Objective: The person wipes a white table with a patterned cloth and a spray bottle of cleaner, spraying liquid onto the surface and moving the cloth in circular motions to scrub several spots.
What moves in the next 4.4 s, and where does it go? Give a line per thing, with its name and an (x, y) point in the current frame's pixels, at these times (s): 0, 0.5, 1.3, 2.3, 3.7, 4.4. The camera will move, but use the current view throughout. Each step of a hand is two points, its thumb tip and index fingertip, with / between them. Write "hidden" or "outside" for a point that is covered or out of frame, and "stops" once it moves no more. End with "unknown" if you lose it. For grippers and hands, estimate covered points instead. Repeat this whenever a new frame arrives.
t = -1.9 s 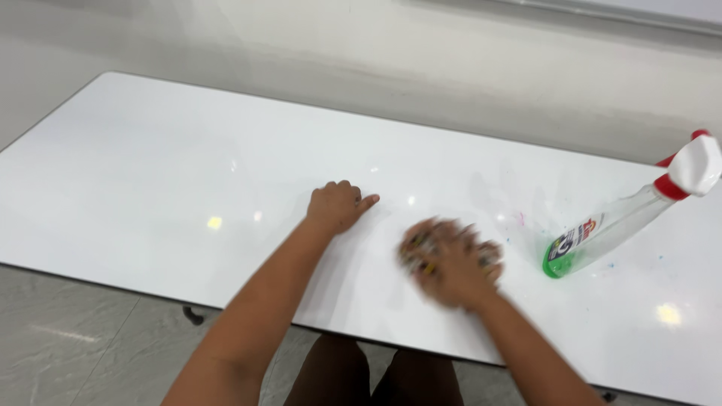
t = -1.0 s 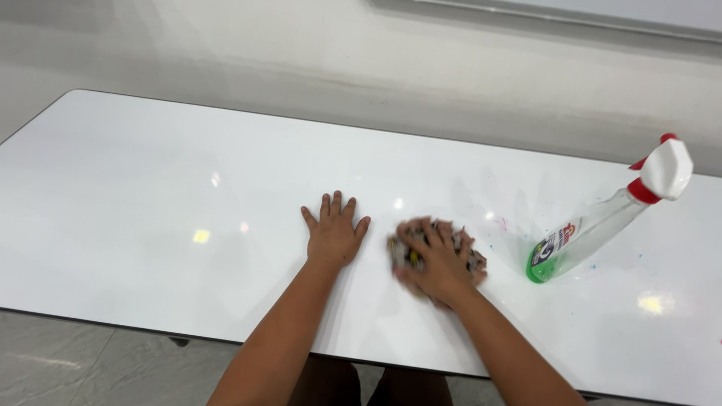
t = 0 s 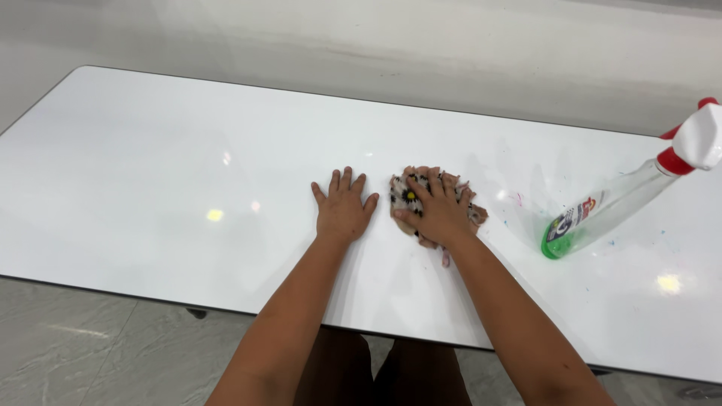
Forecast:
round floral patterned cloth: (435, 206) (443, 247) (400, 257) (475, 201) (328, 150) (481, 174)
left hand: (376, 197)/(361, 176) (378, 199)/(362, 176) (365, 185)/(354, 163) (377, 187)/(366, 171) (354, 175)/(320, 150) (359, 182)/(329, 157)
right hand: (393, 217)/(408, 182) (405, 265)/(413, 225) (372, 276)/(372, 241) (446, 195)/(454, 177) (304, 160)/(299, 136) (453, 169)/(469, 150)

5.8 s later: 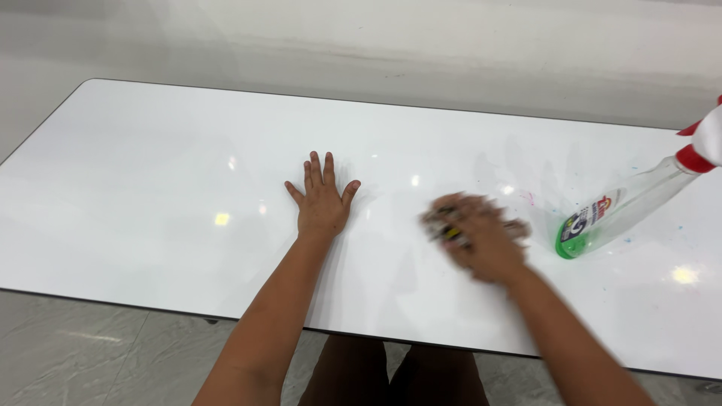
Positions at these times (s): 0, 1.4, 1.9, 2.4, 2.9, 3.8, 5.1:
round floral patterned cloth: (474, 231) (350, 201) (486, 161) (326, 242) (414, 259) (391, 241) (352, 213)
spray bottle of green cleaner: (633, 203) (633, 203) (633, 203) (633, 203) (633, 203) (633, 203) (528, 267)
left hand: (359, 181)/(327, 156) (302, 185)/(288, 163) (303, 181)/(285, 161) (266, 171)/(258, 158) (302, 181)/(280, 162) (412, 274)/(407, 213) (365, 210)/(368, 216)
right hand: (441, 249)/(433, 216) (326, 230)/(319, 201) (456, 154)/(469, 138) (298, 269)/(293, 235) (384, 296)/(371, 248) (460, 232)/(505, 196) (489, 284)/(473, 259)

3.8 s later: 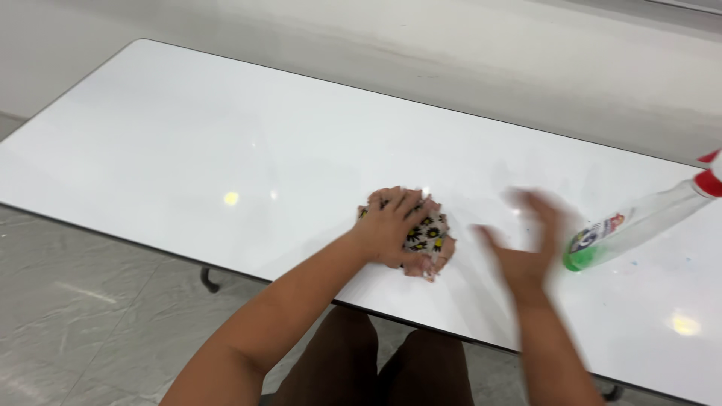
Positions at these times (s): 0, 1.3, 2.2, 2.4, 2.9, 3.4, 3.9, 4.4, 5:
round floral patterned cloth: (408, 230) (374, 200) (374, 196) (377, 196) (453, 247) (315, 176) (456, 290) (366, 198) (393, 286)
spray bottle of green cleaner: (645, 221) (543, 271) (578, 276) (593, 255) (674, 212) (675, 222) stops
left hand: (426, 265)/(428, 206) (388, 197)/(388, 205) (376, 190)/(378, 213) (384, 191)/(386, 207) (495, 283)/(498, 235) (347, 180)/(344, 155) (489, 327)/(503, 289) (399, 218)/(398, 192) (407, 333)/(405, 306)
right hand: (479, 230)/(529, 198) (501, 281)/(488, 256) (527, 278)/(515, 256) (536, 239)/(530, 222) (703, 152)/outside (705, 168)/outside (505, 201)/(517, 184) (478, 220)/(501, 196) (483, 225)/(502, 199)

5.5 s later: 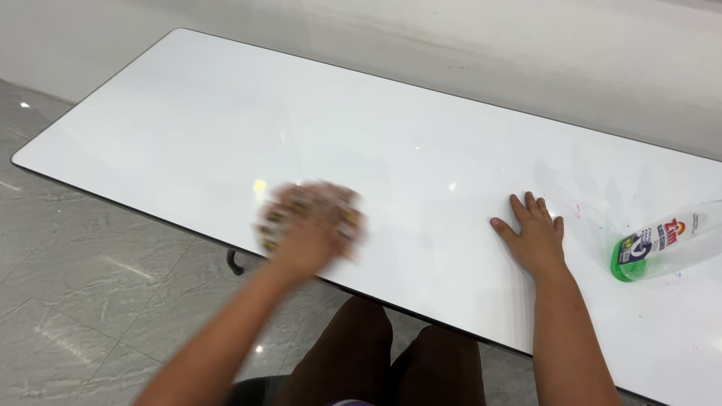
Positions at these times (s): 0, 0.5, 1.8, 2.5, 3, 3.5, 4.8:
round floral patterned cloth: (310, 222) (442, 291) (357, 171) (446, 251) (382, 144) (374, 173) (391, 108)
left hand: (343, 238)/(343, 205) (459, 334)/(469, 296) (392, 176)/(387, 149) (483, 286)/(490, 252) (415, 143)/(402, 118) (402, 177)/(402, 150) (420, 108)/(402, 87)
right hand: (492, 221)/(514, 198) (496, 222)/(515, 198) (495, 220)/(515, 199) (495, 222)/(515, 200) (502, 215)/(510, 201) (519, 203)/(525, 189) (525, 204)/(533, 189)

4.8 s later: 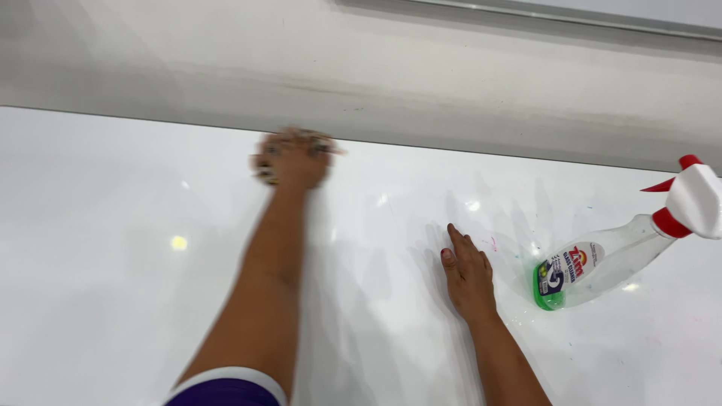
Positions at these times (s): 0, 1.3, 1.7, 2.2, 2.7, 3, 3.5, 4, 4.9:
round floral patterned cloth: (293, 157) (186, 193) (202, 236) (429, 319) (93, 262) (153, 261) (231, 244) (309, 345) (261, 319)
left hand: (324, 153)/(302, 132) (222, 179)/(200, 156) (243, 234)/(224, 202) (475, 355)/(465, 300) (137, 241)/(111, 218) (185, 244)/(181, 222) (267, 242)/(257, 214) (349, 367)/(349, 319) (307, 328)/(290, 288)
right hand: (445, 250)/(451, 228) (466, 239)/(480, 219) (462, 238)/(478, 220) (495, 243)/(496, 227) (467, 248)/(466, 243) (457, 247)/(462, 241) (459, 240)/(461, 237) (436, 257)/(439, 240) (421, 261)/(422, 242)

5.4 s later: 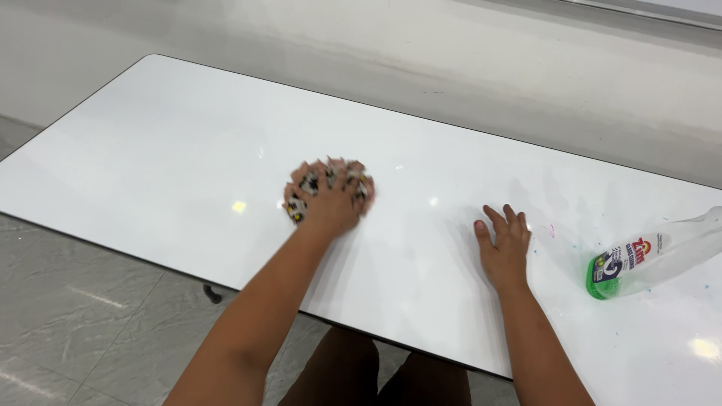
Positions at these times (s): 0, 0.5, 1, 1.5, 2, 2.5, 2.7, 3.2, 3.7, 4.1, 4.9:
round floral patterned cloth: (328, 193) (377, 270) (295, 182) (323, 196) (318, 256) (295, 168) (385, 191) (385, 193) (268, 180) (434, 281) (235, 197)
left hand: (361, 201)/(359, 177) (419, 300)/(417, 260) (325, 187)/(319, 166) (360, 203)/(355, 179) (358, 274)/(353, 242) (329, 164)/(320, 144) (411, 189)/(409, 170) (411, 194)/(415, 175) (300, 180)/(292, 156) (470, 316)/(472, 284) (277, 193)/(261, 162)
right hand: (477, 224)/(485, 210) (490, 221)/(490, 211) (476, 222)/(490, 211) (479, 222)/(496, 206) (484, 219)/(498, 204) (493, 214)/(503, 201) (512, 214)/(521, 197) (508, 217)/(514, 204) (481, 228)/(495, 212) (508, 217)/(511, 208) (500, 224)/(507, 211)

